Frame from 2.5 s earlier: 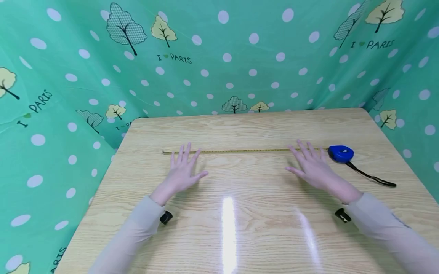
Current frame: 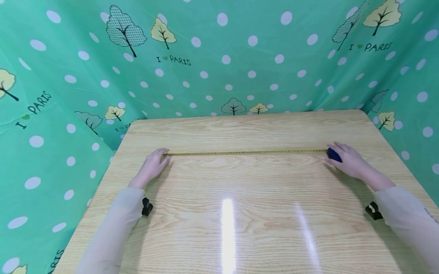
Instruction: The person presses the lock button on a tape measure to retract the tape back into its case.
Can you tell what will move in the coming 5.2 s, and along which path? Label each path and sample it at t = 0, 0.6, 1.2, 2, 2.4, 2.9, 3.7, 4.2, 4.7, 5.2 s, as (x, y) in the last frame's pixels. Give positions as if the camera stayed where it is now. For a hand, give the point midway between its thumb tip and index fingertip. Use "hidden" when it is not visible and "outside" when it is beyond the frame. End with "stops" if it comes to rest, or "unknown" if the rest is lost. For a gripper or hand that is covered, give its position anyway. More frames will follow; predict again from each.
blue tape measure: (338, 155) (337, 155) (337, 156) (338, 157) (342, 157) (342, 158) (342, 162) stops
left hand: (166, 154) (168, 154) (167, 157) (164, 156) (159, 156) (152, 156) (146, 156) stops
right hand: (326, 152) (329, 154) (333, 156) (335, 158) (337, 159) (337, 160) (335, 168) (336, 170) stops

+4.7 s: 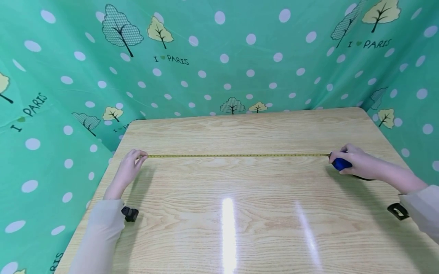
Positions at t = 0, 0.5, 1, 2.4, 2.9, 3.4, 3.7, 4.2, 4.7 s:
blue tape measure: (342, 161) (342, 163) (344, 161) (333, 158) (329, 158) (324, 157) (322, 157) (320, 157) (317, 157)
left hand: (142, 157) (143, 158) (143, 160) (149, 159) (153, 158) (156, 158) (157, 157) (162, 156) (164, 157)
right hand: (336, 170) (337, 171) (339, 172) (328, 160) (322, 159) (318, 158) (316, 158) (314, 158) (310, 158)

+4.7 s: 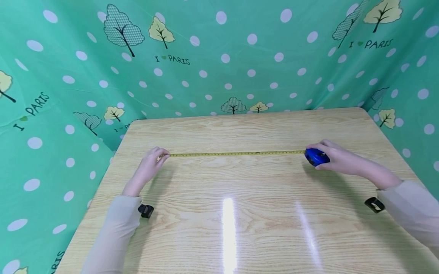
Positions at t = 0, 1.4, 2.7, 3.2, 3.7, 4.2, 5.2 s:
blue tape measure: (318, 158) (312, 157) (306, 158) (306, 158) (305, 158) (303, 158) (299, 158)
left hand: (165, 157) (173, 157) (182, 156) (184, 157) (187, 158) (189, 159) (195, 157)
right hand: (311, 158) (305, 159) (300, 159) (300, 158) (299, 159) (297, 158) (293, 158)

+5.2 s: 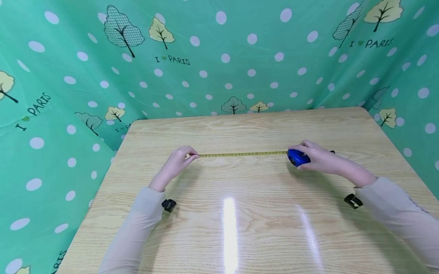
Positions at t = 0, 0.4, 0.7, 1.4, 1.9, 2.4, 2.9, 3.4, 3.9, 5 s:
blue tape measure: (299, 158) (297, 158) (297, 158) (295, 158) (293, 159) (292, 159) (290, 159) (288, 160) stops
left hand: (196, 157) (198, 158) (199, 159) (200, 158) (202, 159) (204, 158) (207, 159) (209, 159) (214, 160) (224, 160)
right hand: (293, 158) (292, 158) (291, 158) (288, 159) (287, 159) (286, 159) (283, 159) (281, 160) stops

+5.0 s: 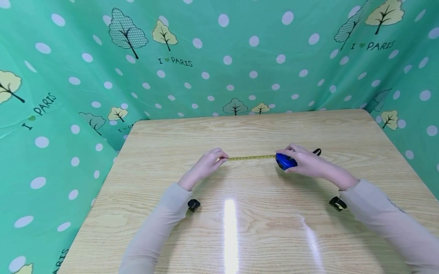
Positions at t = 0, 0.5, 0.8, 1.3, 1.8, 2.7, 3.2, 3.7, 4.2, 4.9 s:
blue tape measure: (287, 161) (286, 161) (286, 161) (286, 162) (285, 162) (281, 162) stops
left hand: (226, 160) (230, 160) (232, 159) (236, 160) (242, 160) (249, 160) (252, 160) (255, 160) (258, 159) (244, 159)

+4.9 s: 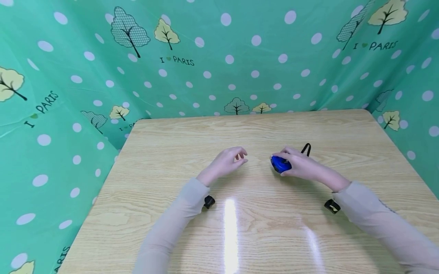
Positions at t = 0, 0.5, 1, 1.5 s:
left hand: (245, 158) (236, 159) (230, 159) (226, 160)

